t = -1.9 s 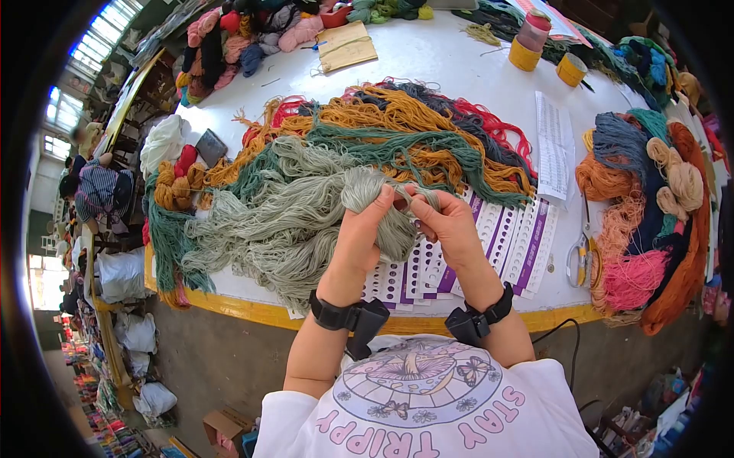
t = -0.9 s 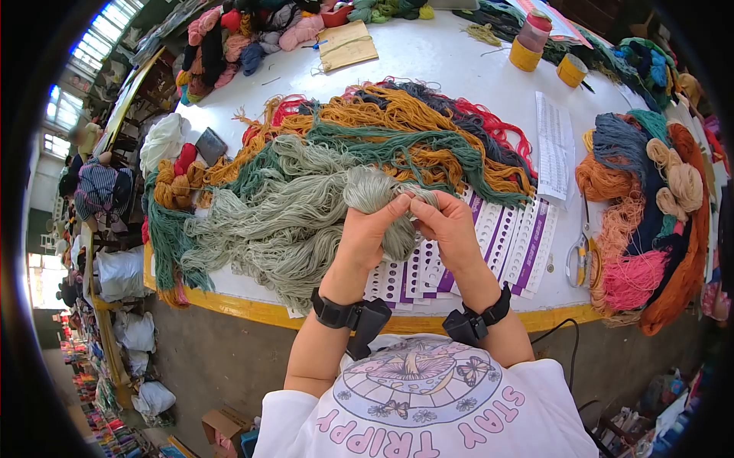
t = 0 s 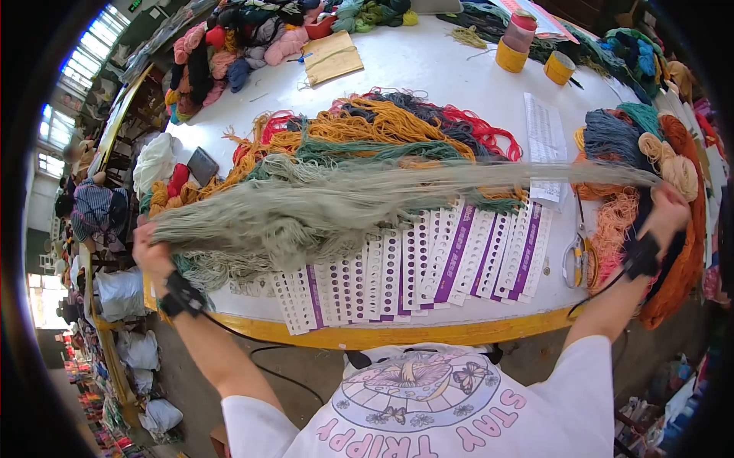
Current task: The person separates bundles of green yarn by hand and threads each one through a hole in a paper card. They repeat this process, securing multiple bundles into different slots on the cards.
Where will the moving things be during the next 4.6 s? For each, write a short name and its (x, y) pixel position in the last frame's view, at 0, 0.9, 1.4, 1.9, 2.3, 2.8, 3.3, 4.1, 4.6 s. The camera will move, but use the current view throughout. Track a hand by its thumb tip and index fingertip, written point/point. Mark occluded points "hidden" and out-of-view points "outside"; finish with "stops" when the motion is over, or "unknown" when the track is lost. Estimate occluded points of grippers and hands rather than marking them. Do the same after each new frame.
large sage-green yarn hank: (275, 218) (314, 218) (314, 214) (316, 215) (310, 217) (315, 215) (297, 210) (312, 209) (301, 208)
thin sage-green yarn bundle: (528, 173) (513, 218) (517, 218) (514, 217) (509, 216) (509, 215) (401, 198) (422, 212) (400, 211)
left hand: (140, 224)/(141, 218) (432, 217)/(426, 214) (428, 217)/(425, 219) (434, 215)/(435, 220) (398, 215)/(388, 210) (421, 208)/(422, 212) (346, 165)/(353, 171) (414, 216)/(412, 201) (379, 203)/(377, 188)
right hand: (663, 189)/(665, 188) (444, 214)/(442, 211) (450, 214)/(450, 213) (448, 209)/(447, 216) (451, 205)/(447, 207) (448, 211)/(443, 209) (447, 206)/(444, 204) (438, 214)/(440, 211) (428, 220)/(434, 204)

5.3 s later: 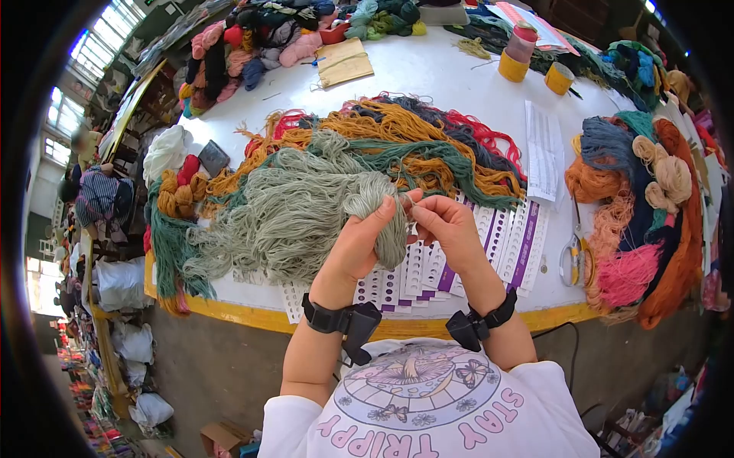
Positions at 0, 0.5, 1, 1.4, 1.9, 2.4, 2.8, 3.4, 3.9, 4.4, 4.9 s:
thin sage-green yarn bundle: hidden hidden hidden (410, 193) (414, 199) (412, 195) (418, 206) (414, 206) (411, 200) (410, 197) (419, 202)

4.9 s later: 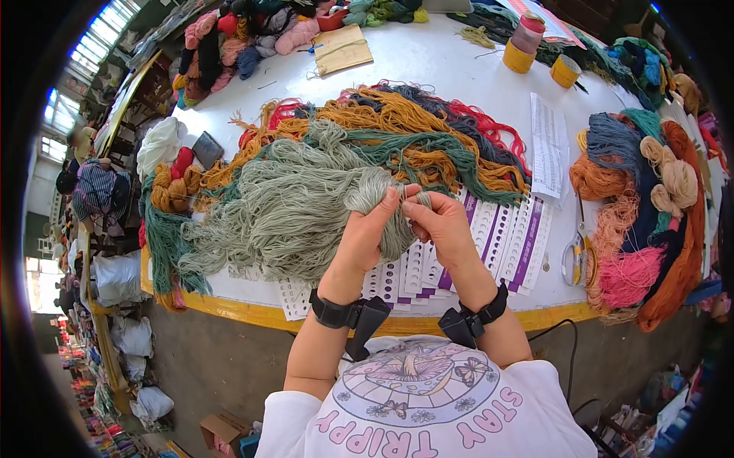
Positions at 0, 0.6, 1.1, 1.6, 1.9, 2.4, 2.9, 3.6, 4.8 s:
large sage-green yarn hank: (300, 204) (300, 204) (296, 204) (290, 201) (274, 204) (324, 195) (325, 198) (325, 196) (319, 196)
thin sage-green yarn bundle: (421, 199) (418, 203) (410, 190) (451, 166) (521, 179) (536, 209) (534, 215) (534, 214) (522, 214)
left hand: (390, 187)/(410, 188) (386, 185)/(410, 189) (381, 193)/(387, 188) (190, 176)/(200, 161) (130, 187)/(132, 186) (449, 198)/(451, 196) (443, 202)/(437, 205) (443, 202)/(442, 211) (419, 195)/(414, 194)
right hand: (407, 204)/(405, 204) (404, 210)/(400, 209) (419, 194)/(411, 196) (569, 139)/(566, 143) (671, 184)/(670, 192) (478, 187)/(457, 192) (458, 196)/(454, 195) (465, 197)/(465, 196) (463, 196)/(456, 196)

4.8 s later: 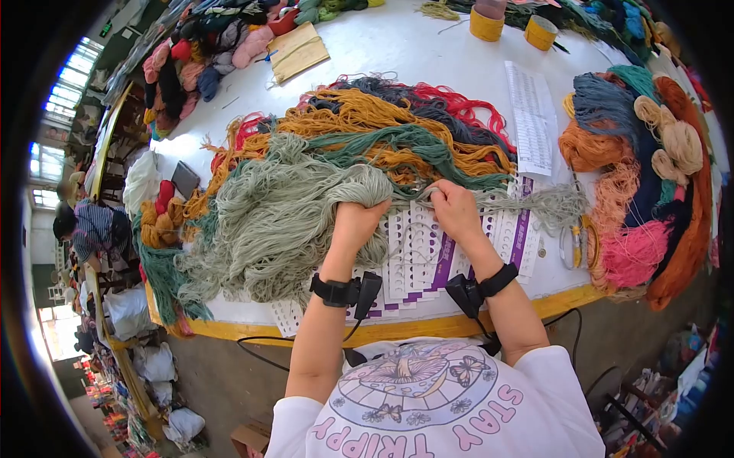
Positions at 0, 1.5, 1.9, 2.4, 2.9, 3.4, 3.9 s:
large sage-green yarn hank: (284, 218) (292, 214) (294, 214) (270, 214) (262, 235) stops
thin sage-green yarn bundle: (505, 203) (414, 199) (410, 202) (380, 206) hidden hidden hidden
left hand: (388, 198)/(383, 197) (397, 201)/(395, 187) (393, 201)/(394, 186) (347, 192)/(365, 188) (342, 205)/(379, 200) (338, 199)/(378, 199) (338, 197)/(379, 199)
right hand: (438, 190)/(432, 190) (421, 201)/(424, 192) (424, 203)/(424, 192) (406, 204)/(408, 190) (394, 215)/(388, 216) (381, 220)/(379, 217) (383, 222)/(378, 217)

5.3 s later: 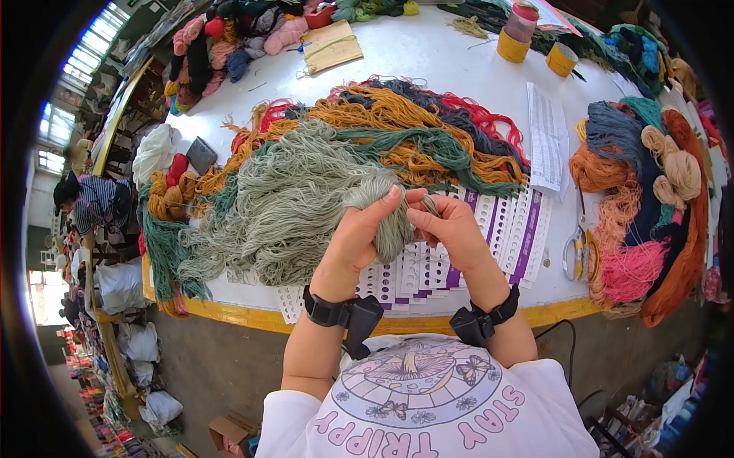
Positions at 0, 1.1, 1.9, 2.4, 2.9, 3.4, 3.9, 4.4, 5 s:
large sage-green yarn hank: (300, 204) (298, 205) (299, 204) (291, 203) (274, 219) (335, 199) (333, 201) (333, 200) (316, 204)
thin sage-green yarn bundle: (428, 204) (423, 189) (418, 193) (421, 182) (574, 242) (546, 227) (545, 228) (545, 226) (534, 224)
left hand: (394, 188)/(414, 192) (387, 184)/(404, 191) (386, 186)/(402, 188) (332, 181)/(345, 176) (122, 220)/(124, 213) (464, 203)/(465, 201) (452, 200)/(444, 200) (454, 203)/(454, 207) (420, 200)/(408, 209)
right hand: (413, 212)/(407, 211) (425, 197)/(415, 193) (427, 200)/(416, 200) (464, 178)/(456, 174) (696, 214)/(694, 217) (485, 194)/(463, 200) (471, 200)/(470, 197) (467, 201)/(467, 205) (473, 193)/(466, 198)

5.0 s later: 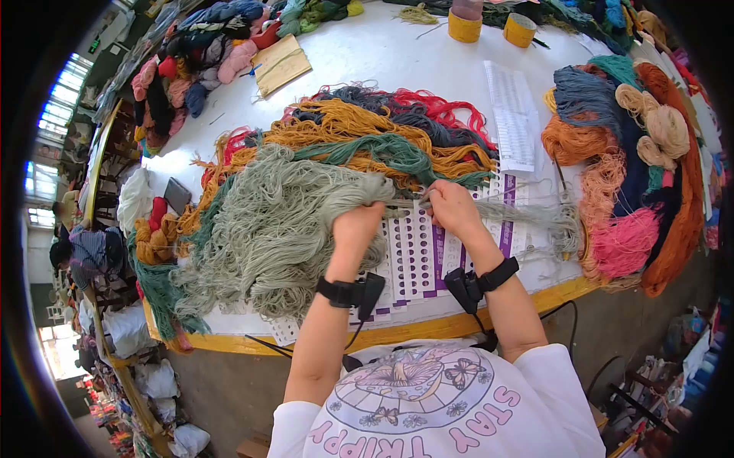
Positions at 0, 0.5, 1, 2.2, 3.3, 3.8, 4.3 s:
large sage-green yarn hank: (281, 231) (284, 227) (268, 221) (278, 219) (263, 237) stops
thin sage-green yarn bundle: (507, 213) (506, 208) (409, 195) (391, 200) hidden hidden hidden
left hand: (383, 208)/(374, 219) (392, 195)/(397, 200) (346, 170)/(350, 172) (363, 196)/(360, 183) (348, 204)/(380, 200) (355, 207)/(378, 196) (341, 203)/(379, 204)
right hand: (437, 191)/(431, 197) (436, 197)/(433, 196) (432, 193)/(427, 188) (415, 205)/(420, 191) (396, 209)/(390, 215) (383, 205)/(377, 210) (378, 225)/(372, 227)

